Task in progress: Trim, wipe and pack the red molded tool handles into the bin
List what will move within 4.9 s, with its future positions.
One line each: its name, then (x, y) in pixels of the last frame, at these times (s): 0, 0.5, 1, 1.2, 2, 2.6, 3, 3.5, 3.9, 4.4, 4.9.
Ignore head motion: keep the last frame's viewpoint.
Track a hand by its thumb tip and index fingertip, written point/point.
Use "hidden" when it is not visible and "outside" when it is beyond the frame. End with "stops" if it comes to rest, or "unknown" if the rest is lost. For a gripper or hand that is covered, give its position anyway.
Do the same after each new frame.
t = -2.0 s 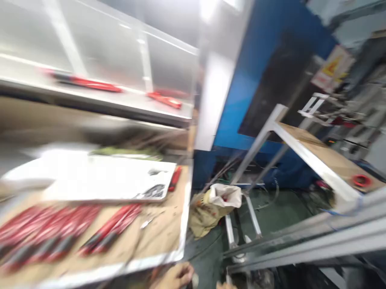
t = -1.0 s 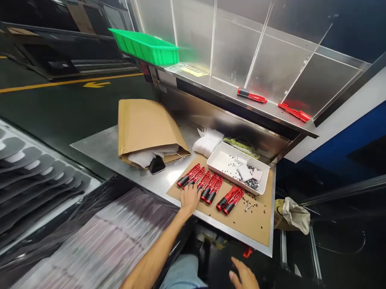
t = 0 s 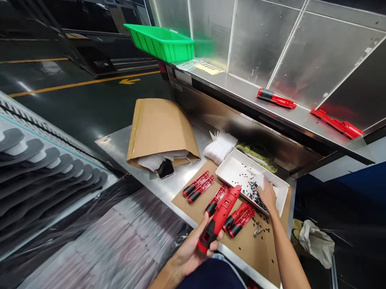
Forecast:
white sponge block: (259, 181) (272, 216) (273, 217) (273, 219) outside outside (276, 243) (257, 233) (252, 223) (259, 186) (253, 200)
red and black tool handle: (220, 218) (237, 215) (236, 227) (231, 247) outside outside (208, 203) (209, 194) stops
red and black tool handle: (196, 184) (196, 184) (196, 184) (196, 184) (196, 184) (196, 184) (196, 184) (197, 182) (188, 176) (234, 216) (236, 220)
left hand: (215, 212)/(218, 232) (234, 215)/(233, 235) (230, 223)/(242, 215) (227, 235)/(237, 221) (218, 281)/outside (216, 277)/outside (205, 212)/(208, 201) (197, 187)/(194, 182) (189, 179)/(191, 182) (230, 207)/(233, 229) (233, 205)/(240, 230)
right hand: (259, 183)/(263, 179) (282, 214)/(262, 207) (282, 225)/(269, 203) (271, 233)/(269, 209) outside/(242, 283) outside (285, 256)/(266, 231) (269, 221)/(247, 216) (262, 211)/(243, 208) (254, 196)/(256, 181) (255, 209)/(253, 193)

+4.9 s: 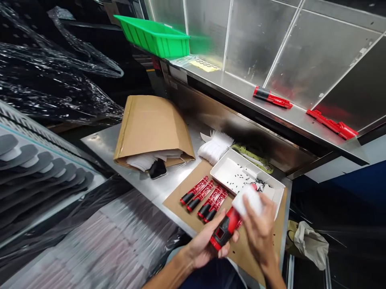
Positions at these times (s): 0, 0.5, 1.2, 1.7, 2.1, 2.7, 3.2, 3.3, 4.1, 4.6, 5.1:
white sponge block: (247, 201) (259, 190) (253, 199) (260, 199) (259, 194) (269, 187) (261, 231) (247, 257) (243, 269) (244, 287) (236, 284)
red and black tool handle: (230, 222) (235, 214) (233, 219) (236, 211) (235, 217) (228, 225) (211, 268) (209, 279) outside outside outside
left hand: (227, 206)/(234, 233) (230, 203)/(239, 213) (233, 209)/(239, 204) (235, 210)/(240, 203) (234, 217)/(241, 207) (223, 209)/(226, 237) (208, 250)/(214, 286) (202, 259)/outside (208, 281)/outside (208, 282)/outside (207, 283)/outside
right hand: (249, 210)/(248, 194) (249, 211)/(249, 194) (252, 207)/(250, 192) (255, 208)/(252, 193) (258, 201)/(253, 186) (266, 200)/(264, 186) (261, 244)/(252, 225) (253, 277)/(240, 253) (244, 287)/(229, 270) outside outside

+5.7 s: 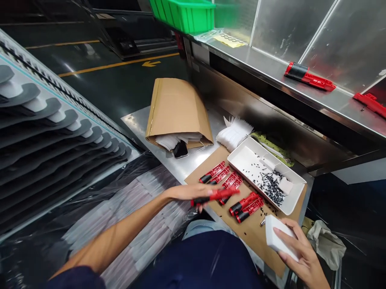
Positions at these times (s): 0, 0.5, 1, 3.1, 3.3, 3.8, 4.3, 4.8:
white sponge block: (281, 238) (270, 227) (270, 214) outside outside (295, 231) (317, 214) (318, 236)
red and black tool handle: (214, 196) (206, 163) stops
red and black tool handle: (212, 172) (212, 172) (210, 169) hidden hidden (261, 257) (272, 235) (275, 224)
left hand: (214, 192)/(217, 192) (206, 168)/(203, 160) (206, 172)/(207, 173) unknown
right hand: (280, 250)/(271, 233) (267, 236)/(262, 220) (268, 222)/(265, 207) unknown

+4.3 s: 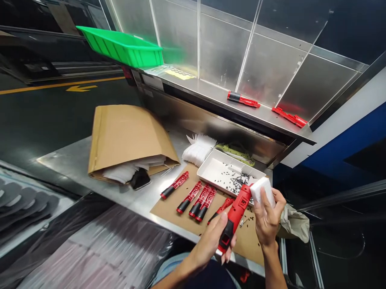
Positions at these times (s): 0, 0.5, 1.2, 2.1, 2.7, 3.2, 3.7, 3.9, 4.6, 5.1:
white sponge block: (262, 193) (262, 205) (269, 198) (252, 189) (236, 203) (265, 183) (258, 206) (239, 217) (254, 200) (255, 203)
red and black tool handle: (233, 218) (234, 210) (230, 208) (224, 211) (231, 207) (230, 204) (228, 200) (231, 203) (227, 207) (223, 211)
left hand: (226, 212)/(236, 208) (226, 207)/(235, 200) (224, 200)/(238, 214) (224, 206)/(215, 223) (224, 204)/(231, 216) (225, 197)/(234, 212) (225, 200)/(220, 218) (225, 196)/(227, 220) (223, 198)/(229, 217) (221, 200)/(220, 220)
right hand: (250, 214)/(253, 199) (254, 211)/(259, 201) (260, 208)/(268, 193) (246, 207)/(240, 195) (240, 209)/(236, 194) (260, 190)/(262, 178) (255, 216)/(254, 196) (247, 227)/(233, 206) (257, 210)/(249, 192) (263, 213)/(245, 200)

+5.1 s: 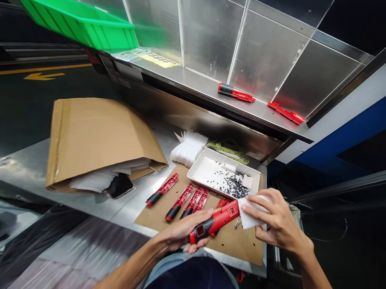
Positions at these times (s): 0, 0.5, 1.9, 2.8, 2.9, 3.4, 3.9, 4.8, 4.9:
white sponge block: (253, 211) (262, 200) (222, 286) outside outside outside (234, 287) (254, 234) (248, 231)
red and black tool handle: (217, 222) (222, 231) outside outside outside outside outside (169, 223) (156, 220)
left hand: (214, 209)/(214, 234) (215, 214)/(221, 229) (189, 282)/outside outside outside outside outside (164, 226)/(173, 221) (164, 217)/(169, 207)
right hand: (261, 221)/(241, 210) (265, 212)/(250, 197) outside outside outside outside outside (254, 247)/(251, 231) (250, 245)/(247, 229)

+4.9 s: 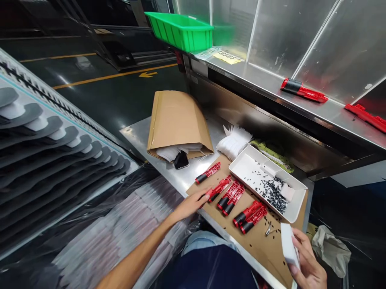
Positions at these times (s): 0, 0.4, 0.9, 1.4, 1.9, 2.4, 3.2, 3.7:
white sponge block: (289, 245) (281, 242) (284, 245) (278, 194) (260, 227) (283, 216) (300, 232) (296, 221)
red and black tool handle: (220, 188) (220, 188) (217, 187) (248, 223) (254, 231) (257, 234) (261, 237) (263, 243)
red and black tool handle: (206, 196) (214, 179) stops
left hand: (209, 195)/(213, 188) (213, 185)/(211, 174) (216, 190)/(216, 189) (238, 207)/(256, 232) (247, 215)/(251, 251) (249, 217)/(264, 229) (256, 222)/(255, 259) (261, 229)/(260, 223)
right hand: (289, 260)/(288, 242) (280, 256)/(280, 237) (283, 260)/(285, 238) (274, 204)/(276, 188) (271, 229)/(271, 211) (275, 227)/(281, 210) (293, 238)/(295, 222) (289, 234)/(290, 217)

